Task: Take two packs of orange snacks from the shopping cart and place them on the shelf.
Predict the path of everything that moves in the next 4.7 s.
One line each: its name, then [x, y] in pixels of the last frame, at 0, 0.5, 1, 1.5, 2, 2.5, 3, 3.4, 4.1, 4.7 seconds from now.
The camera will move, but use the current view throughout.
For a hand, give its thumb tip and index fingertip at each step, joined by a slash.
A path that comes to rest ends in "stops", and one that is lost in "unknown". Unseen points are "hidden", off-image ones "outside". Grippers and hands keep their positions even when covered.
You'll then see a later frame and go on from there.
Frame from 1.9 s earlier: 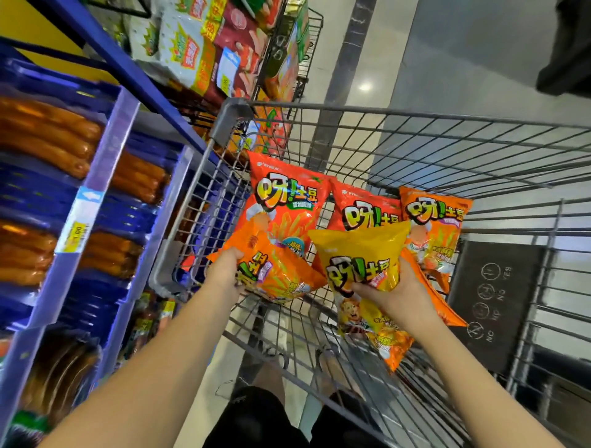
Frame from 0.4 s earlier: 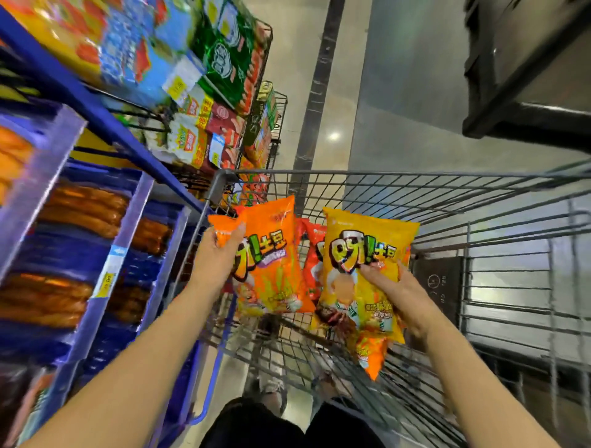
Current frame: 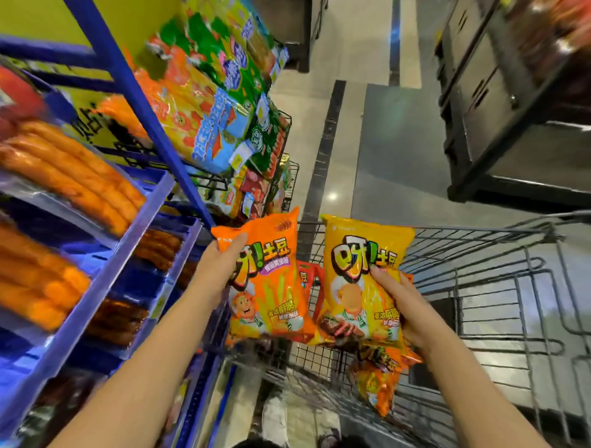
yellow snack bag: [362, 282] [326, 280] [272, 337] outside hidden hidden hidden hidden hidden hidden
orange snack bag: [265, 277] [224, 296] [171, 429] outside hidden hidden hidden hidden hidden hidden
left hand: [245, 223]/[222, 233] [192, 239]/[190, 250] [79, 399]/[88, 386] unknown
right hand: [368, 272]/[365, 267] [327, 267]/[327, 260] [265, 306]/[262, 300] outside unknown

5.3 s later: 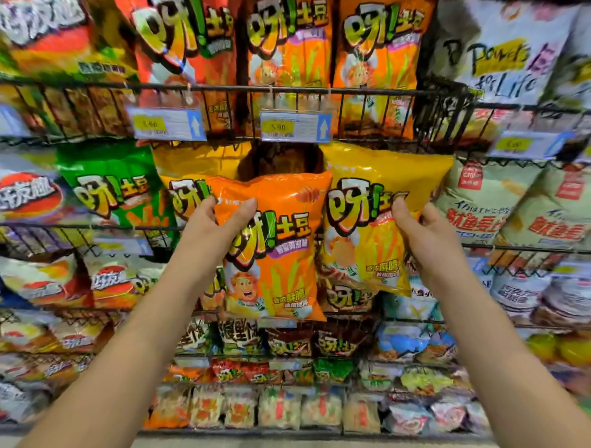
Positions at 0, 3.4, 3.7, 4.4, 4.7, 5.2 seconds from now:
yellow snack bag: [374, 217] hidden hidden [290, 182] stops
orange snack bag: [270, 246] [288, 256] [285, 257] [324, 222] [350, 204] [390, 172]
left hand: [249, 196]/[224, 186] [275, 213]/[265, 206] [272, 217]/[267, 213] [312, 187]/[299, 184] [341, 164]/[326, 160] [378, 162]/[359, 135]

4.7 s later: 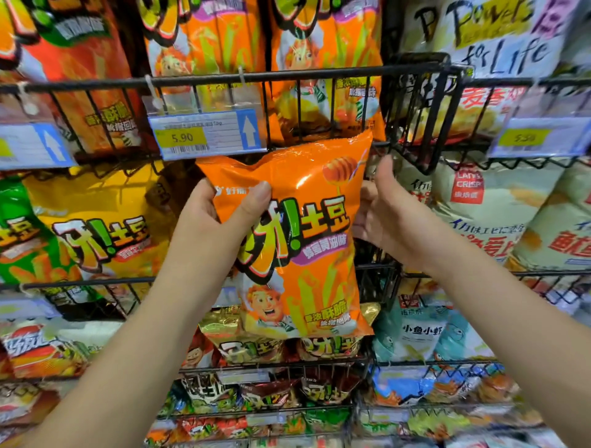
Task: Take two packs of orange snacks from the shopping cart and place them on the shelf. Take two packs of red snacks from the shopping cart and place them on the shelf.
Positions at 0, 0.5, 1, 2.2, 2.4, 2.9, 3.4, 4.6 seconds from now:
orange snack bag: [295, 240] [342, 194] [357, 181] [323, 207] [324, 206] [321, 206] [324, 206] hidden
left hand: [272, 185]/[259, 180] [312, 183]/[286, 140] [339, 256]/[326, 205] [307, 191]/[278, 179] [313, 179]/[291, 185] [309, 178]/[283, 204] [314, 219]/[275, 194] unknown
right hand: [354, 162]/[321, 205] [373, 251]/[363, 184] [385, 224]/[390, 169] [359, 185]/[379, 182] [362, 202]/[368, 198] [338, 176]/[353, 196] [341, 213]/[365, 193] unknown

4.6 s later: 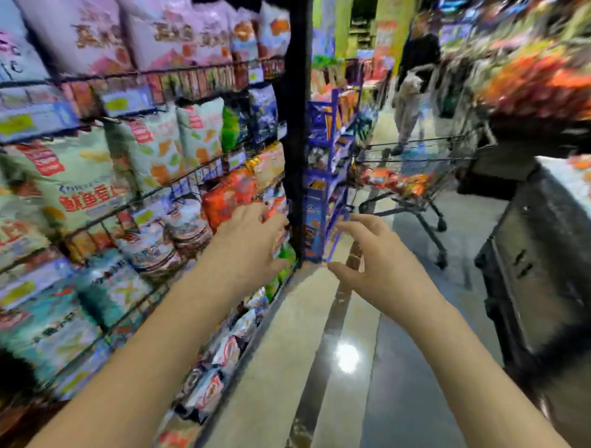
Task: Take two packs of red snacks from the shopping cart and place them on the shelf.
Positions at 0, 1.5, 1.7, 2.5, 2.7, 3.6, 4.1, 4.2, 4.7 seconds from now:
orange snack bag: [413, 187] [413, 187] [413, 187] [413, 187] [413, 187] [413, 189] [412, 187] [412, 184] [405, 165]
left hand: [291, 260]/[285, 217] [400, 144]/[398, 136] [405, 140]/[403, 133] [396, 130]/[395, 126] [395, 131]/[394, 129] [394, 149]/[393, 150] [392, 154]/[391, 156] [393, 155]/[391, 157] [406, 153]/[397, 161]
right hand: [327, 264]/[335, 223] [419, 144]/[424, 138] [421, 141]/[425, 137] [405, 129]/[408, 128] [405, 129]/[408, 128] [408, 177]/[418, 191] [406, 178]/[413, 186] [407, 175]/[414, 181] [407, 154]/[407, 161]

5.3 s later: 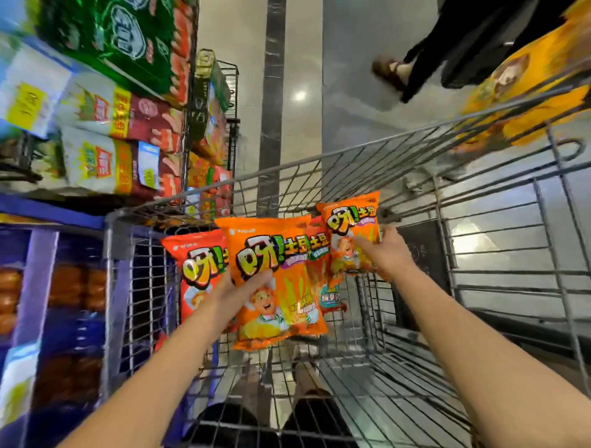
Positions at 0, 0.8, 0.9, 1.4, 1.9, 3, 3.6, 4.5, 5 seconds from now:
orange snack bag: [274, 279] [253, 279] [253, 278] [228, 263] [189, 284] outside hidden hidden hidden
orange snack bag: [352, 233] [346, 257] [346, 260] [351, 268] [329, 264] outside hidden hidden hidden
left hand: [274, 269]/[269, 268] [244, 263]/[239, 259] [245, 261]/[238, 258] [200, 262]/[199, 247] [106, 354]/[122, 292] unknown
right hand: [352, 236]/[373, 233] [328, 245]/[342, 249] [330, 257]/[339, 254] [351, 278]/[355, 258] [329, 345]/[330, 293] unknown

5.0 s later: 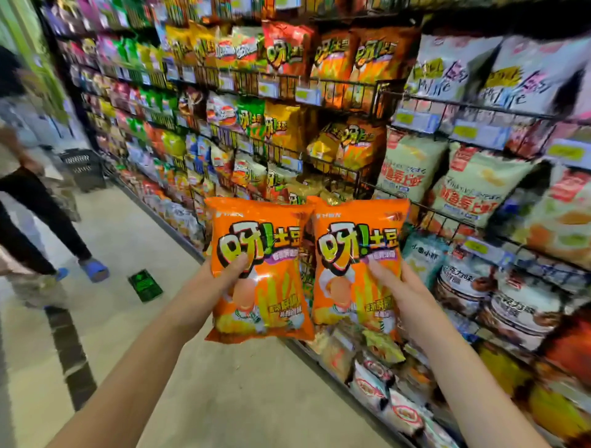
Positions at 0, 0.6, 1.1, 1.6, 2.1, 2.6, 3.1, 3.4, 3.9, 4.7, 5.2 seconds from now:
orange snack bag: [260, 270] [269, 135] [283, 77] [280, 60] [284, 47] [284, 46] [281, 49] [283, 51] [291, 55] [293, 57] [293, 50]
orange snack bag: [357, 265] [339, 141] [345, 86] [336, 69] [358, 21] [371, 9] [353, 38] [364, 50] [363, 65] [357, 64] [358, 69]
left hand: [248, 255]/[251, 240] [257, 115]/[259, 131] [270, 66]/[282, 76] [266, 52]/[284, 61] [272, 37]/[281, 55] [270, 39]/[287, 47] [269, 41]/[283, 51] [269, 45]/[282, 55] [278, 49]/[291, 52] [280, 49]/[292, 57] [280, 45]/[289, 53]
right hand: [370, 263]/[369, 250] [345, 138]/[350, 137] [345, 83]/[357, 83] [335, 64]/[348, 65] [351, 32]/[370, 23] [363, 23]/[382, 14] [348, 52]/[363, 37] [356, 61]/[375, 47] [358, 71]/[370, 73] [346, 47]/[378, 42] [350, 50]/[383, 47]

